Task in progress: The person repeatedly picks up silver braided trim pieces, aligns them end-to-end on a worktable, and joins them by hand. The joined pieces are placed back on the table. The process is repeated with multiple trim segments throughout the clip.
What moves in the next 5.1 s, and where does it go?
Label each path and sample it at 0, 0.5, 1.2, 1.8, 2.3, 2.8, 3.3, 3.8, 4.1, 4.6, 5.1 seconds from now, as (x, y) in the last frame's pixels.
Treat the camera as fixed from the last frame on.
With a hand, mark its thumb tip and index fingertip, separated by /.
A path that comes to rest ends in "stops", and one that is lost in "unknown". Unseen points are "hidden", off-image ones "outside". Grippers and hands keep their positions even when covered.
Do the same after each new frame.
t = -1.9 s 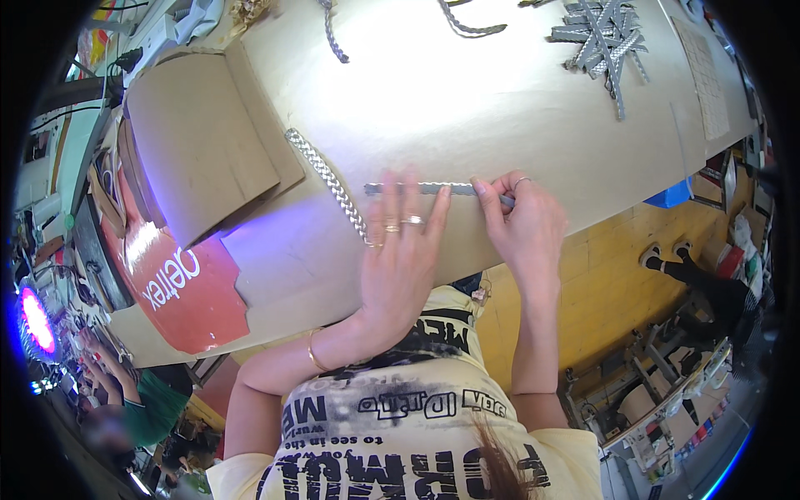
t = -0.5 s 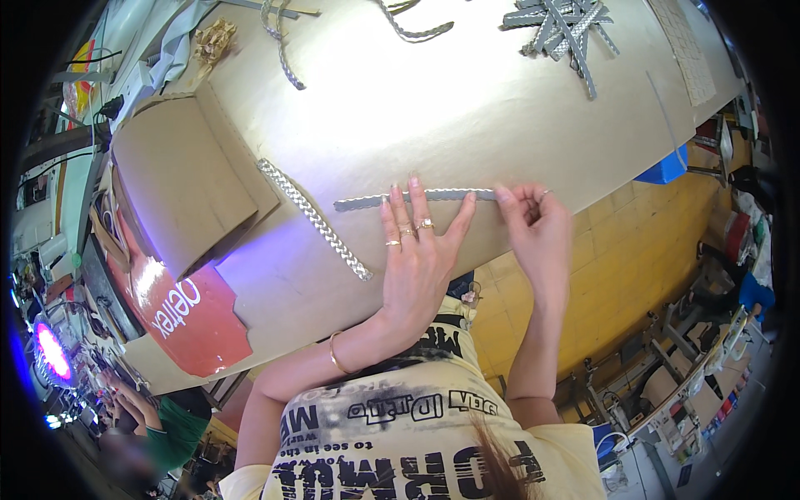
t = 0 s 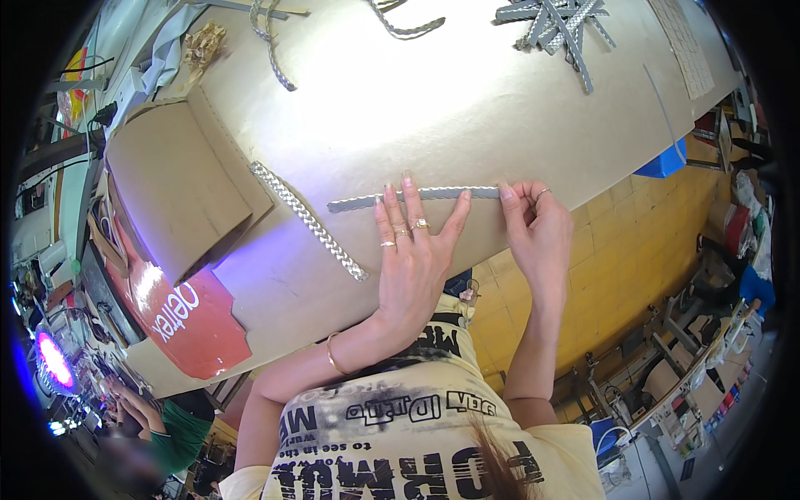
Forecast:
silver braided trim strip: (424, 192) (424, 193) (411, 188) (442, 152) (517, 10) stops
silver braided trim strip: (305, 217) (305, 217) (305, 217) (309, 214) (347, 196) (345, 251) (362, 219) (422, 182) (395, 191) (384, 208) (386, 217)
left hand: (421, 234)/(464, 189) (421, 233)/(462, 187) (391, 240)/(341, 188) (320, 249)/(302, 220) (341, 227)/(315, 192) (323, 286)/(339, 240) (355, 253)/(384, 285) (365, 274)/(389, 300) (397, 261)/(418, 269) (382, 241)/(379, 195) (387, 258)/(370, 209)
right hand: (505, 186)/(511, 200) (512, 194)/(524, 198) (468, 217)/(489, 182) (471, 184)/(485, 177) (373, 152)/(387, 129) (361, 176)/(342, 159) (421, 118)/(375, 125) (513, 43)/(472, 38) (387, 80)/(382, 87) (422, 79)/(425, 68) (669, 134)/(674, 140)

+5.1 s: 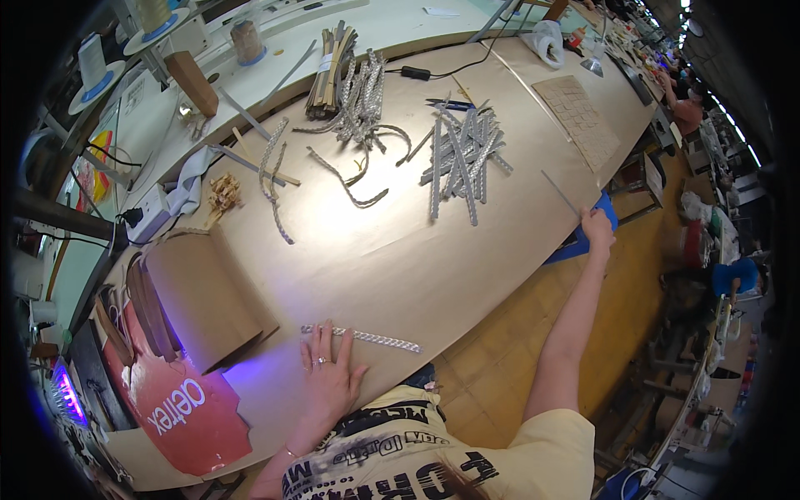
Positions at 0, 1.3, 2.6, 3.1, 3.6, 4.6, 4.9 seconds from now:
silver braided trim strip: (360, 335) (357, 329) (357, 329) (357, 326) (371, 321) stops
thin gray backing strip: (562, 195) (575, 196) (352, 384) (342, 372) (337, 334) stops
left hand: (363, 366)/(347, 331) (370, 384)/(373, 372) (354, 377)/(350, 340) (351, 371)/(335, 337) (325, 345)/(312, 325) stops
right hand: (583, 211)/(590, 213) (595, 204)/(596, 215) (372, 392)/(362, 345) (364, 368)/(353, 347) (337, 329)/(344, 333) (336, 321)/(344, 326) (334, 321)/(343, 327)

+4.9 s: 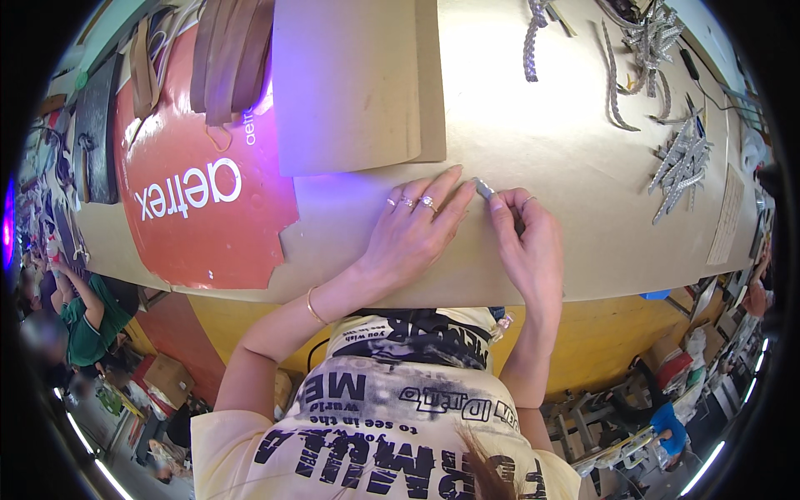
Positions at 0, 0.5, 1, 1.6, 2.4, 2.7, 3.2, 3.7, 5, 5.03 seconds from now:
left hand: (450, 217)/(468, 184) (443, 217)/(467, 180) (439, 215)/(466, 182) (461, 236)/(490, 202) (469, 238)/(483, 189) (469, 240)/(490, 194) (469, 238)/(493, 200) (462, 240)/(504, 213) (455, 224)/(483, 183) (455, 224)/(483, 183)
right hand: (498, 198)/(495, 208) (506, 210)/(507, 222) (509, 210)/(510, 224) (505, 208)/(507, 221) (504, 204)/(504, 218) (517, 223)/(517, 238) (522, 228)/(520, 241) (520, 228)/(520, 243) (528, 243)/(525, 260) (528, 243)/(525, 259)

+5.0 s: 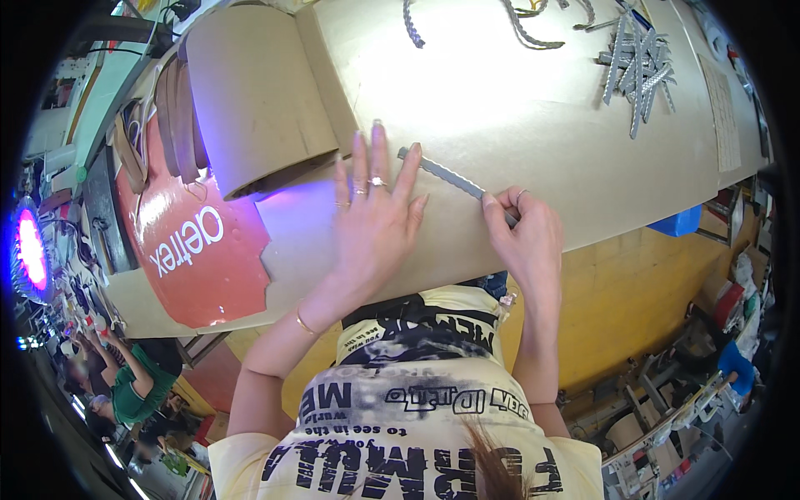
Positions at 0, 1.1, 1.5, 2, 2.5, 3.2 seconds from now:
left hand: (413, 202)/(423, 153) (448, 233)/(484, 196) (448, 233)/(488, 197) unknown
right hand: (492, 198)/(499, 216) (507, 206)/(512, 224) (519, 218)/(520, 232) (522, 215)/(518, 227) (520, 216)/(520, 229) (531, 227)/(531, 233)

